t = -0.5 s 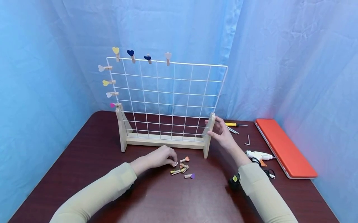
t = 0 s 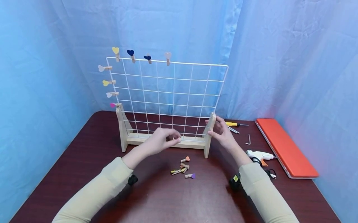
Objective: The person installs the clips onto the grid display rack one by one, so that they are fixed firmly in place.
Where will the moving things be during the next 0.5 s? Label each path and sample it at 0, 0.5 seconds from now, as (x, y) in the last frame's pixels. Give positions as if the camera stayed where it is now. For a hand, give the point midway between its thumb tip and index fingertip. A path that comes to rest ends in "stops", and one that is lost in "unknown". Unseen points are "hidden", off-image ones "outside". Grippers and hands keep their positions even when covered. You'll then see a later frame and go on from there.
white heart wooden clip: (179, 139) (185, 103)
left hand: (184, 140) (188, 104)

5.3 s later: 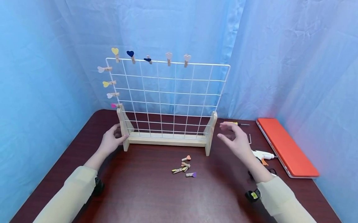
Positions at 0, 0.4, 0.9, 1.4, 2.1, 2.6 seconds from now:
purple heart wooden clip: (191, 175) (191, 175) (192, 174) (199, 156) (216, 73) (207, 61)
right hand: (221, 130) (201, 161) (196, 173) (203, 155) (221, 72) (211, 58)

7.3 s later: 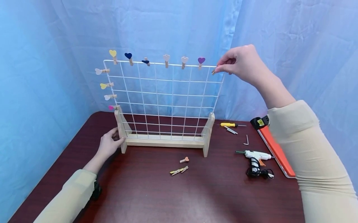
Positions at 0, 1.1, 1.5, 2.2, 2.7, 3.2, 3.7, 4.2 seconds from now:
orange heart wooden clip: (185, 160) (185, 160) (185, 160) (185, 160) (184, 159) (194, 142) (227, 94) (230, 77)
right hand: (220, 70) (221, 64) (218, 75) (187, 150) (188, 158) (196, 140) (232, 94) (236, 76)

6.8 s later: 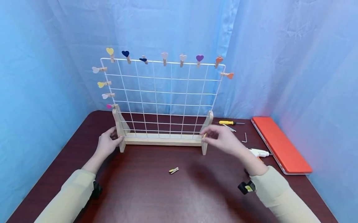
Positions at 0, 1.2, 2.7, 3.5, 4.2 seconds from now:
yellow heart wooden clip: (205, 135) (221, 90) stops
yellow heart wooden clip: (174, 170) (174, 170) (172, 169) (191, 152) (220, 115)
right hand: (204, 137) (225, 90) (172, 170) (190, 155) (224, 114)

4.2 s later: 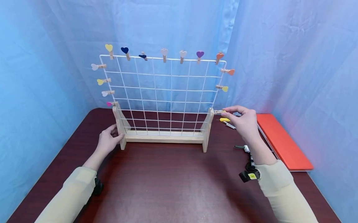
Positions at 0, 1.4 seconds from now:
yellow heart wooden clip: (220, 112) (219, 100)
right hand: (225, 112) (229, 101)

